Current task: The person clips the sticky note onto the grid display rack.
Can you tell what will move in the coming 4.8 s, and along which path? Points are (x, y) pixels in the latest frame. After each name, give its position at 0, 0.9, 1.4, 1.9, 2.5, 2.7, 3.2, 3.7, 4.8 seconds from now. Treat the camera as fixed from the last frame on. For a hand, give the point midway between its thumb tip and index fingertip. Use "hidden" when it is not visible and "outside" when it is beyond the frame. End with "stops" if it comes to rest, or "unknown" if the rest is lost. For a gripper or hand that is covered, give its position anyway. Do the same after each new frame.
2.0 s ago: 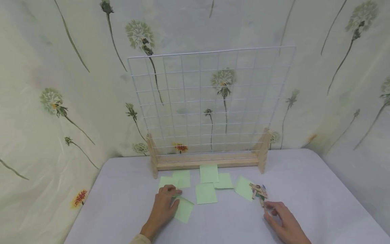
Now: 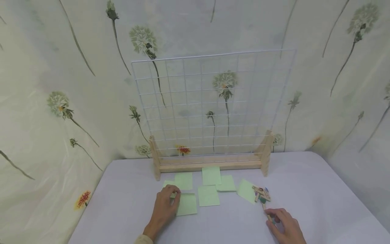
light green sticky note: (186, 204) (188, 192) (185, 179) (182, 171) (180, 166) (179, 165) (178, 159) (177, 151) (174, 135)
wooden clothespin with teal heart: (270, 218) (266, 218) (265, 218) (265, 219) (266, 221) (267, 217) (262, 214) (258, 205) (252, 196)
left hand: (188, 191) (189, 179) (184, 168) (183, 159) (181, 155) (180, 155) (178, 149) (178, 141) (175, 126)
right hand: (270, 214) (271, 212) (270, 213) (269, 216) (271, 217) (272, 215) (265, 210) (264, 199) (254, 191)

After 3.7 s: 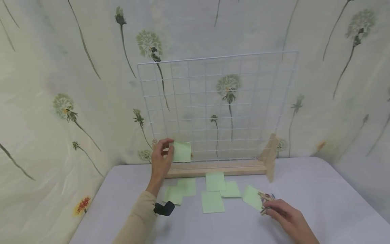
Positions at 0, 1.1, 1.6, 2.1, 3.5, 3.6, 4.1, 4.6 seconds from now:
light green sticky note: (181, 152) (178, 136) (177, 130) (178, 122) (179, 109) (180, 107) (179, 105) (180, 102)
wooden clothespin with teal heart: (265, 210) (258, 201) (254, 200) (252, 194) (236, 165) (235, 162) (228, 149) (224, 142)
left hand: (182, 142) (178, 128) (176, 122) (178, 117) (177, 105) (178, 104) stops
right hand: (271, 204) (260, 195) (257, 194) (255, 189) (241, 165) (241, 162) (234, 148) (232, 141)

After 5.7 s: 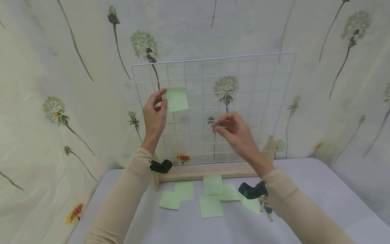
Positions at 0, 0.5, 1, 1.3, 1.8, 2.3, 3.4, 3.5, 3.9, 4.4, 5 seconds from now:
wooden clothespin with teal heart: (216, 127) (212, 120) (208, 113) (204, 108) (197, 98) (191, 93) (179, 77) (180, 76) (178, 76) (176, 76) (175, 77)
right hand: (225, 126) (223, 120) (219, 113) (217, 107) (210, 99) (205, 92) (192, 78) (191, 77) (191, 76) (188, 76) (186, 79)

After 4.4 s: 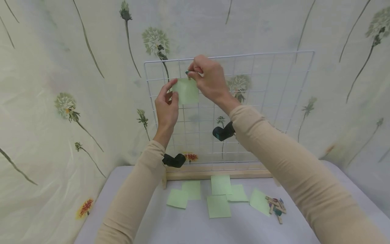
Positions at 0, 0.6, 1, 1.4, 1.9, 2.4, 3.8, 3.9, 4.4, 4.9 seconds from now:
left hand: (185, 87) (185, 88) (186, 88) (186, 88) (185, 89) (185, 90) (188, 104) (188, 105) (190, 113) (189, 119)
right hand: (201, 75) (199, 78) (197, 78) (199, 76) (214, 79) (222, 89) (248, 116) (250, 118) (255, 130) (256, 135)

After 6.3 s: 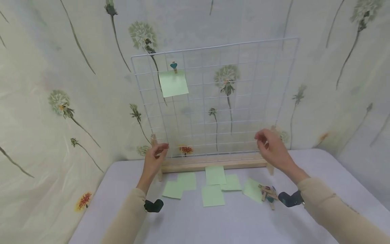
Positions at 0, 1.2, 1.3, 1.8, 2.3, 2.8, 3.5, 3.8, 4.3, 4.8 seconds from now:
left hand: (176, 147) (177, 171) (178, 173) (178, 177) (178, 179) (178, 181) (178, 181) (180, 181) (180, 188) (180, 192)
right hand: (263, 140) (265, 161) (265, 162) (271, 171) (280, 178) (284, 181) stops

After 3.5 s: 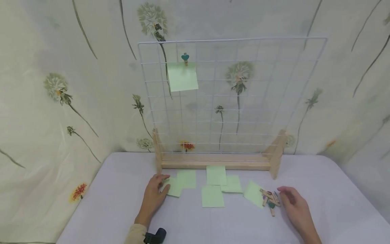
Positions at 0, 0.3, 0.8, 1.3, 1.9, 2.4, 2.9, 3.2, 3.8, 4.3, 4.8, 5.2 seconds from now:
light green sticky note: (173, 187) (172, 187) (172, 188) (173, 186) (177, 183) (169, 188) (176, 188) (171, 190) (170, 188) (178, 181) (186, 170) (192, 160)
left hand: (178, 179) (180, 179) (180, 186) (179, 190) (177, 184) (176, 182) (178, 182) (175, 178) (171, 177) (180, 172) (187, 164) (192, 156)
right hand: (285, 187) (285, 188) (285, 188) (284, 189) (284, 190) (284, 190) (279, 189) (277, 189) (280, 190) (277, 190) stops

